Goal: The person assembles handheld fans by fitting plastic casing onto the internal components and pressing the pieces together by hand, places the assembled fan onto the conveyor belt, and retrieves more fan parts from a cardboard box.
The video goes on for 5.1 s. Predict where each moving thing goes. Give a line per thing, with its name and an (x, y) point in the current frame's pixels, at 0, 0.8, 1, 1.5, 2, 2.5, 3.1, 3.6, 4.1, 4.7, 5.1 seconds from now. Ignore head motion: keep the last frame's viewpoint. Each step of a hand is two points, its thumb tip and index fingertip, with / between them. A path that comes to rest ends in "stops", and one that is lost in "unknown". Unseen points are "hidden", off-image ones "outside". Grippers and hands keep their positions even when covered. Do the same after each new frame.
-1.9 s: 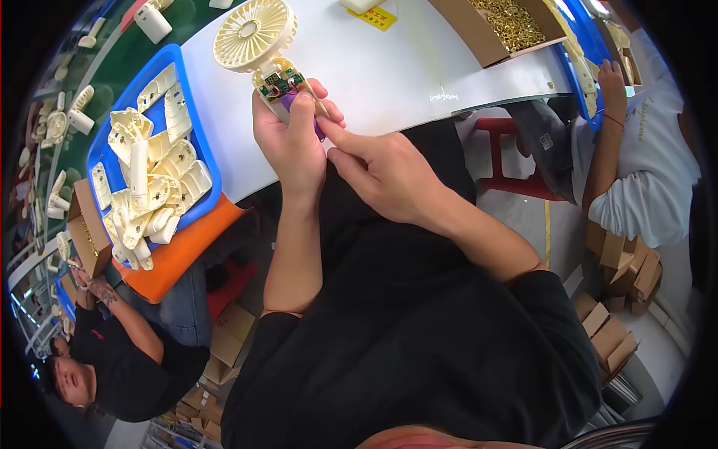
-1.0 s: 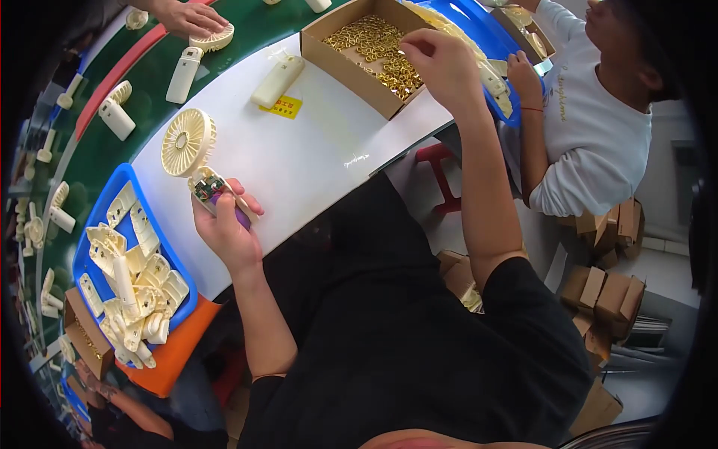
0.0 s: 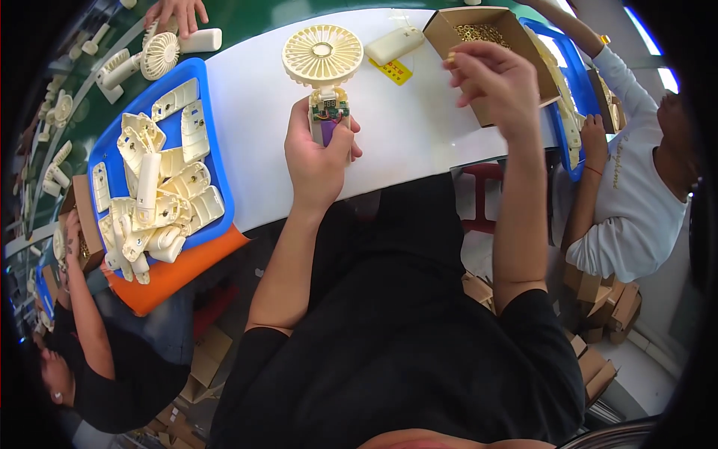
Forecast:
cream handheld fan: (326, 97) (335, 100) (339, 101) (348, 102) (349, 97) (329, 104) (331, 100) (344, 104) (368, 98) (376, 102) (375, 104)
small gold metal part: (451, 57) (351, 96) (355, 101) (371, 99) hidden hidden hidden hidden hidden hidden hidden
left hand: (345, 122)/(335, 106) (355, 125)/(338, 103) (354, 125)/(339, 102) (362, 130)/(348, 106) (363, 126)/(344, 101) (348, 128)/(330, 102) (345, 129)/(332, 104) (358, 130)/(348, 107) (369, 129)/(368, 114) (376, 128)/(374, 108) (379, 128)/(374, 109)
right hand: (459, 54)/(451, 51) (357, 98)/(354, 98) (364, 100)/(360, 100) (380, 97)/(372, 101) (373, 99)/(369, 98) (353, 107)/(351, 104) (501, 30)/(501, 27) (491, 47)/(490, 42) (361, 80)/(360, 77) (358, 94)/(361, 91) (364, 93)/(365, 89)

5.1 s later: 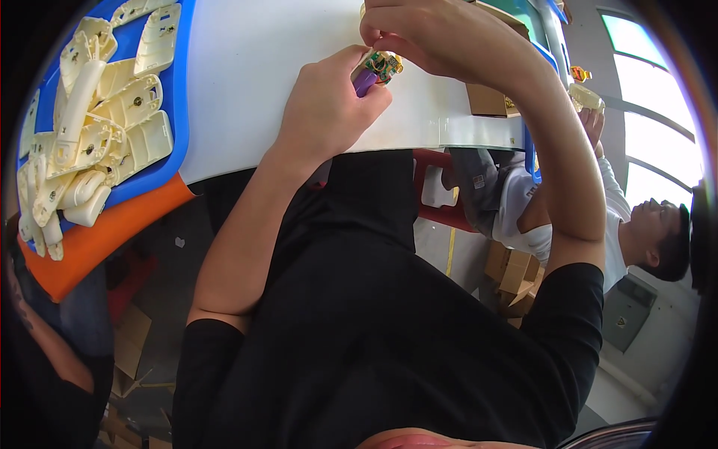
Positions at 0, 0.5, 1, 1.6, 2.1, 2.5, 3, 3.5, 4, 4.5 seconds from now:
cream handheld fan: (384, 62) (379, 60) (367, 41) (316, 21) (287, 18) (282, 21) (290, 22) (303, 26) (306, 28) (303, 22)
cream plastic handle cover: (420, 14) (420, 14) (420, 14) (420, 14) (424, 12) (372, 76) (350, 63) (334, 54) (329, 59) (320, 58)
left hand: (382, 88)/(377, 66) (378, 88)/(374, 70) (382, 76)/(375, 59) (343, 50)/(337, 38) (311, 42)/(304, 29) (319, 42)/(301, 25) (326, 49)/(311, 28) (320, 56)/(314, 22) (350, 52)/(325, 23) (342, 50)/(326, 22)
right hand: (392, 44)/(394, 40) (384, 50)/(380, 43) outside outside (421, 37)/(428, 13) (346, 110)/(360, 61) (325, 107)/(363, 51) (326, 95)/(358, 45) (332, 100)/(349, 54) (328, 95)/(354, 55)

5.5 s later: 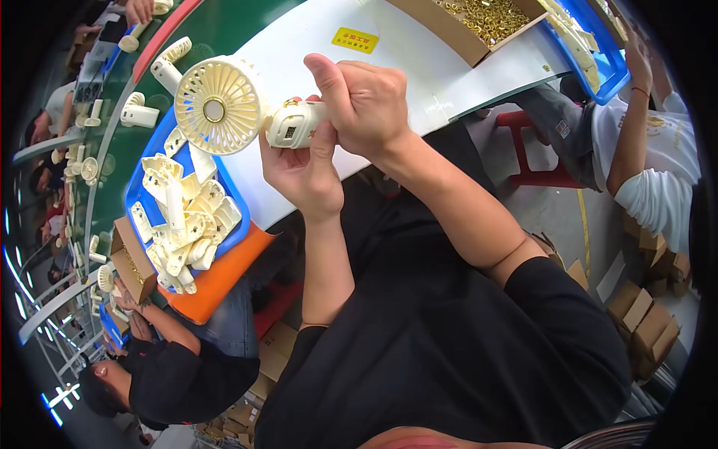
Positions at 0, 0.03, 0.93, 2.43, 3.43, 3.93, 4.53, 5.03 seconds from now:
cream handheld fan: (273, 121) (273, 121) (339, 156) (334, 70) (286, 93) (276, 107) (321, 110) (327, 101)
cream plastic handle cover: (305, 122) (305, 121) (353, 162) (354, 113) (326, 120) (303, 147) (336, 150) (346, 135)
left hand: (321, 126)/(288, 105) (321, 121)/(289, 101) (330, 73)/(380, 91) (321, 75)/(345, 69) (299, 115)/(303, 81) (223, 114)/(299, 105) (275, 93)/(336, 89) (299, 100)/(325, 90)
right hand: (304, 67)/(324, 98) (307, 63)/(326, 94) (326, 93)/(339, 138) (336, 42)/(323, 58) (343, 38)/(335, 66) (310, 151)/(323, 137) (354, 67)/(331, 89) (339, 65)/(317, 75)

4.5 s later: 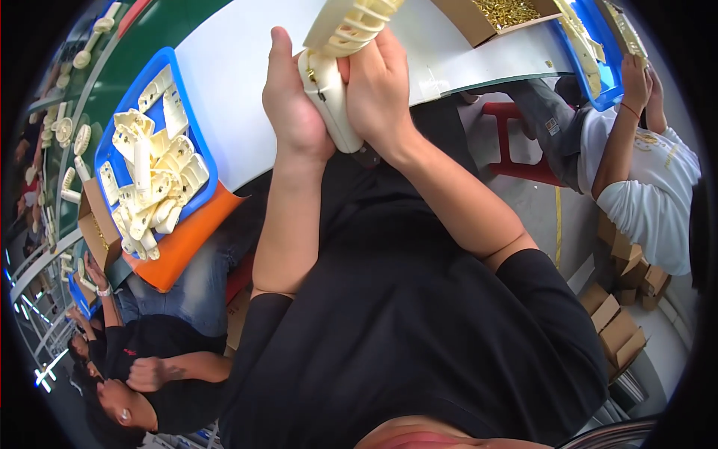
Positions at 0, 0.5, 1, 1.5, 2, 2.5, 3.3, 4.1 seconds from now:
cream handheld fan: (314, 61) (321, 55) (326, 53) (333, 60) (311, 45) (302, 41) (292, 37) (350, 37)
cream plastic handle cover: (324, 104) (337, 92) (340, 95) (344, 93) (334, 90) (328, 87) (318, 81) (361, 93)
left hand: (268, 38)/(335, 42) (291, 51)/(322, 43) (292, 39)/(334, 34) (283, 44)/(332, 28) (283, 28)/(319, 24) (281, 23)/(324, 35) (258, 31)/(279, 44) (278, 35)/(348, 35)
right hand: (359, 22)/(329, 41) (342, 18)/(316, 26) (348, 26)/(323, 28) (360, 28)/(333, 22) (349, 33)/(324, 32) (354, 27)/(325, 35) (400, 24)/(337, 55) (392, 22)/(328, 33)

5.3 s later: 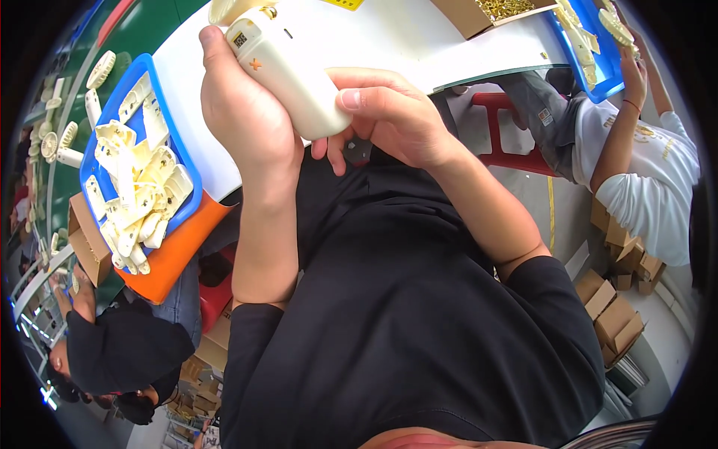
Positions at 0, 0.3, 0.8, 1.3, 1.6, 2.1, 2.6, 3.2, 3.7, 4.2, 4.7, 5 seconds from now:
cream handheld fan: (249, 25) (242, 29) (236, 40) (226, 51) (224, 61) (311, 67) (347, 91) (326, 86) (307, 47) (322, 28) (306, 59) (337, 10)
cream plastic handle cover: (285, 81) (282, 87) (272, 97) (269, 97) (267, 105) (334, 111) (355, 129) (331, 118) (314, 96) (331, 83) (307, 83) (340, 57)
left hand: (202, 41)/(257, 23) (187, 46)/(245, 23) (213, 41)/(267, 45) (181, 69)/(247, 48) (176, 80)/(248, 54) (240, 76)/(304, 43) (257, 53)/(344, 67) (262, 68)/(329, 78) (231, 39)/(272, 32) (278, 34)/(328, 48) (284, 63)/(307, 46) (296, 18)/(330, 7)
right hand: (344, 82)/(292, 101) (349, 95)/(291, 112) (335, 95)/(293, 88) (311, 107)/(275, 101) (318, 107)/(277, 105) (344, 13)/(281, 62) (353, 59)/(304, 93) (333, 79)/(290, 89) (311, 18)/(285, 50) (343, 29)/(301, 53) (334, 41)/(305, 67) (363, 8)/(323, 30)

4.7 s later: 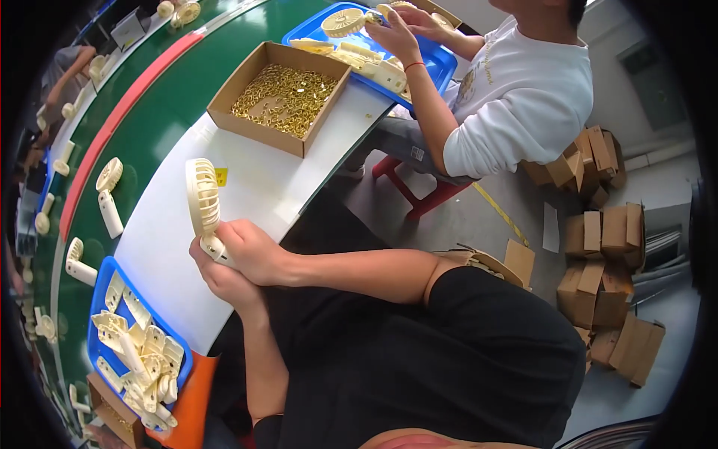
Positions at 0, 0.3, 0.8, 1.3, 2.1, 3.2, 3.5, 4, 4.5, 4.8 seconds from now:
cream handheld fan: (210, 239) (211, 196) (187, 183) (193, 172) (213, 166) (199, 213) (221, 215) (220, 246) (226, 223) (219, 220)
cream plastic handle cover: (218, 255) (229, 227) (203, 219) (214, 214) (232, 206) (232, 229) (248, 236) (249, 241) (251, 246) (243, 241)
left hand: (199, 247)/(208, 228) (191, 214)/(209, 191) (192, 235)/(227, 206) (201, 225)/(229, 204) (242, 208)/(225, 209) (188, 209)/(204, 189) (200, 204)/(213, 190) (184, 235)/(193, 215) (196, 219)/(204, 204) (196, 218)/(201, 205)
right hand: (217, 222)/(212, 245) (222, 189)/(209, 216) (256, 166)/(239, 200) (248, 182)/(230, 199) (227, 171)/(191, 195) (207, 177)/(198, 217) (210, 171)/(196, 213) (204, 221)/(204, 233) (216, 189)/(198, 223) (205, 185)/(188, 219)

